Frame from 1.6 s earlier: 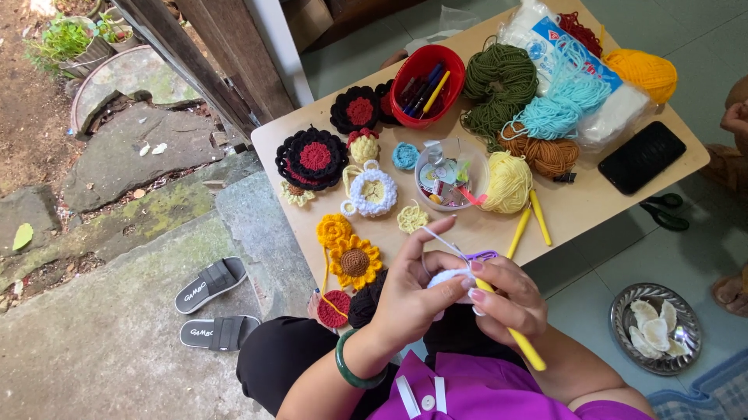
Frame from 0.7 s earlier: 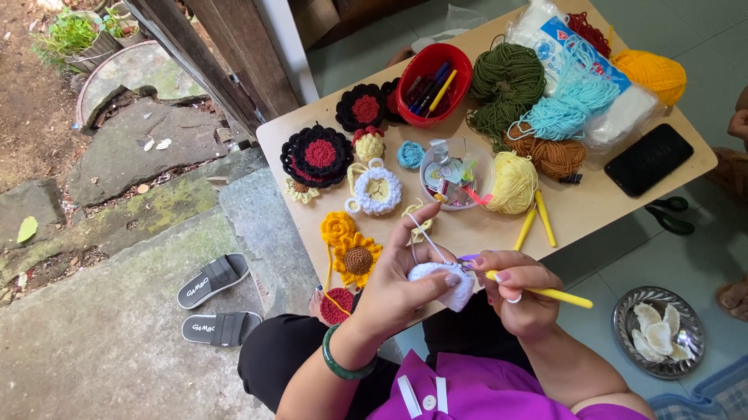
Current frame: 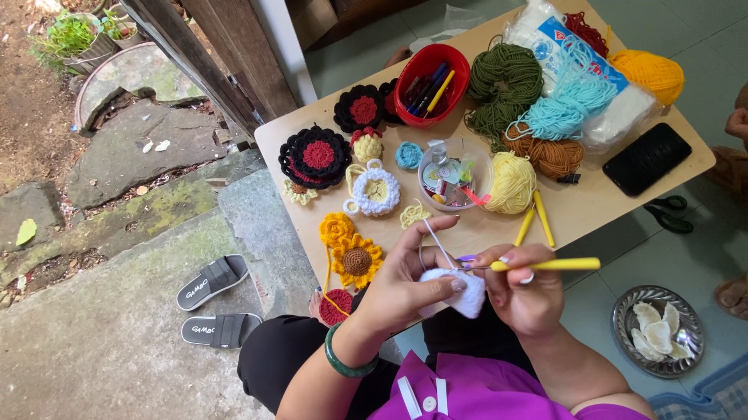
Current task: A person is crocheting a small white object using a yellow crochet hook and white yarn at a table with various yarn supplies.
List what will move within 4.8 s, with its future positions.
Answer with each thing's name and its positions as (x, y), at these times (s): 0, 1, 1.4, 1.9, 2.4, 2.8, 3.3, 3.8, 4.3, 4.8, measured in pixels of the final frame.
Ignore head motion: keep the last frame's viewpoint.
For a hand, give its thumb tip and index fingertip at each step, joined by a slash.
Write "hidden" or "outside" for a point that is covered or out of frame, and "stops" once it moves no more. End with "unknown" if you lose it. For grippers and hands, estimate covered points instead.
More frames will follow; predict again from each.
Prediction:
yellow crochet hook: (535, 265) (546, 257) (546, 291) (522, 328) (560, 274) (497, 313) (526, 311) (542, 296) (538, 258) (542, 264)
small white crochet piece: (456, 291) (451, 292) (448, 278) (469, 294) (459, 284) (449, 273) (463, 301) (446, 286) (456, 288) (466, 287)
left hand: (460, 293)/(450, 222) (452, 283)/(447, 221) (449, 276)/(439, 218) (466, 289)/(460, 225) (455, 277)/(448, 211) (462, 273)/(444, 219) (464, 292)/(458, 222) (456, 287)/(450, 215) (463, 290)/(464, 228) (461, 271)/(459, 229)
right hand: (524, 273)/(507, 265) (526, 263)/(510, 262) (511, 288)/(503, 281) (495, 318)/(497, 310) (544, 276)/(529, 274) (477, 291)/(472, 291) (500, 315)/(495, 305) (519, 305)/(506, 296) (530, 268)/(510, 261) (530, 267)/(510, 260)

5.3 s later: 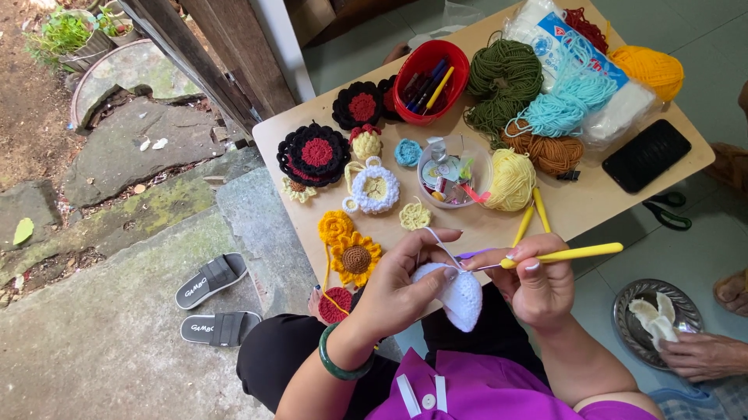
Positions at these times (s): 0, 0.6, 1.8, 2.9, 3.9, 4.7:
yellow crochet hook: (549, 257) (530, 317) (500, 307) (543, 259) (547, 261) (511, 321)
small white crochet piece: (456, 293) (452, 272) (448, 269) (445, 283) (451, 295) (468, 285)
left hand: (451, 274)/(455, 233) (453, 267)/(446, 234) (464, 271)/(453, 222) (454, 286)/(463, 232) (451, 277)/(458, 242) (472, 283)/(466, 238)
right hand: (535, 263)/(515, 260) (496, 304)/(503, 294) (473, 294)/(465, 291) (534, 267)/(513, 262) (530, 268)/(514, 265) (484, 304)/(490, 298)

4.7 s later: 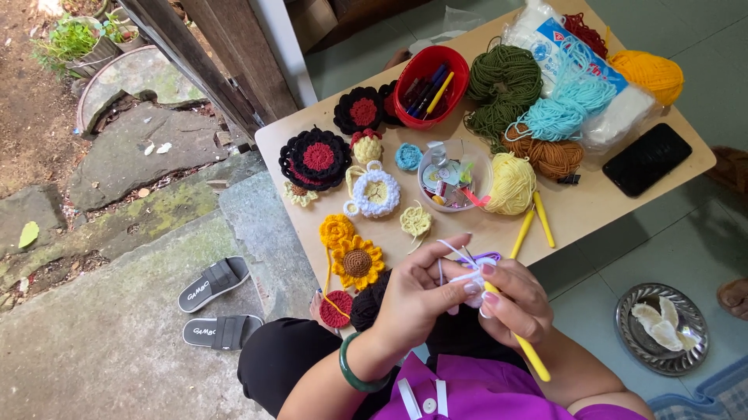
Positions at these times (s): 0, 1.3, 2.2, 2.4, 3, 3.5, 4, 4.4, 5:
yellow crochet hook: (512, 323) (531, 303) (537, 287) (540, 268) (547, 264) (535, 313) (520, 327) (504, 317) (555, 295)
small white crochet piece: (469, 287) (445, 285) (461, 286) (453, 279) (445, 285) (441, 267) (443, 267) (454, 279) (445, 276)
left hand: (472, 285)/(466, 240) (455, 285)/(459, 237) (471, 286)/(467, 247) (462, 277)/(463, 245) (452, 272)/(460, 254) (452, 267)/(454, 245) (456, 271)/(451, 248) (468, 283)/(464, 238) (447, 275)/(462, 240)
right hand: (485, 306)/(491, 300) (505, 303)/(502, 296) (517, 292)/(499, 282) (533, 273)/(510, 265) (532, 271)/(511, 268) (501, 302)/(501, 291) (490, 302)/(493, 300) (480, 301)/(485, 293) (525, 290)/(522, 282)

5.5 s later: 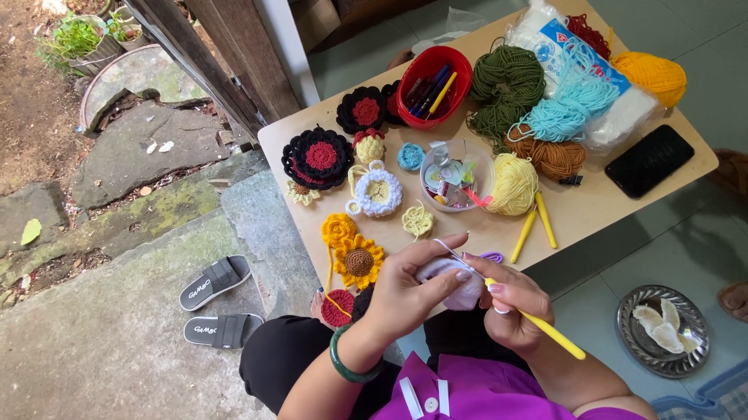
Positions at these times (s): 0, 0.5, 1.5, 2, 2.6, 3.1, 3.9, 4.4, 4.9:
yellow crochet hook: (526, 313) (536, 293) (540, 248) (540, 251) (534, 253) (534, 264) (522, 262) (534, 256) (536, 298)
left hand: (464, 275)/(462, 238) (462, 281)/(454, 240) (455, 274)/(455, 250) (456, 265)/(452, 255) (454, 263)/(447, 261) (461, 261)/(466, 239) (466, 275)/(445, 208) (447, 268)/(448, 222) (437, 266)/(438, 225)
right hand: (499, 304)/(498, 294) (515, 299)/(502, 283) (535, 255)/(513, 249) (529, 258)/(510, 251) (524, 259)/(505, 253) (519, 268)/(506, 259) (503, 264)/(486, 258) (520, 261)/(505, 260) (502, 299)/(497, 285)

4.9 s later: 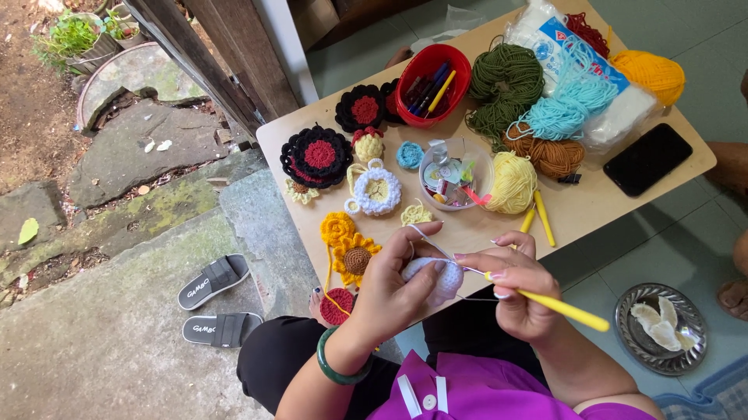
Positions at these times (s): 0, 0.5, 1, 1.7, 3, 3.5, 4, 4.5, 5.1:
yellow crochet hook: (535, 296) (521, 323) (544, 315) (498, 310) (533, 270) (537, 252) (543, 291) (514, 323) (548, 272)
small white crochet piece: (438, 278) (454, 277) (460, 288) (448, 277) (455, 279) (449, 282) (438, 272) (466, 283) (445, 275)
left hand: (436, 265)/(437, 223) (459, 273)/(444, 237) (451, 285)/(453, 226) (461, 275)/(450, 226) (468, 284)/(466, 237) (453, 272)/(452, 228) (444, 267)/(442, 228) (462, 279)/(466, 233) (449, 271)/(452, 226)
right hand: (502, 298)/(497, 283) (494, 305)/(496, 301) (517, 315)/(514, 303) (475, 290)/(472, 291) (517, 277)/(497, 267) (529, 258)/(510, 257) (510, 297)/(499, 281) (486, 303)/(488, 301) (528, 277)/(515, 269)

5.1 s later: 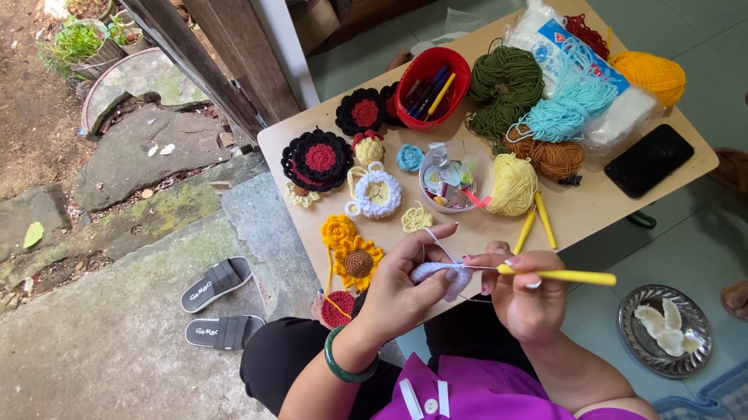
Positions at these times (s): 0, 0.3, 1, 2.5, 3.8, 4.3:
yellow crochet hook: (547, 274) (501, 312) (550, 288) (541, 293) (501, 312) (545, 299)
left hand: (448, 274)/(452, 229) (463, 276)/(452, 229) (447, 282)/(456, 234) (439, 268)/(443, 239) (466, 283)/(455, 227) (450, 280)/(444, 219)
right hand: (528, 279)/(514, 271) (477, 292)/(474, 289) (524, 290)/(514, 287) (506, 293)/(498, 283) (474, 293)/(478, 290) (520, 300)/(514, 293)

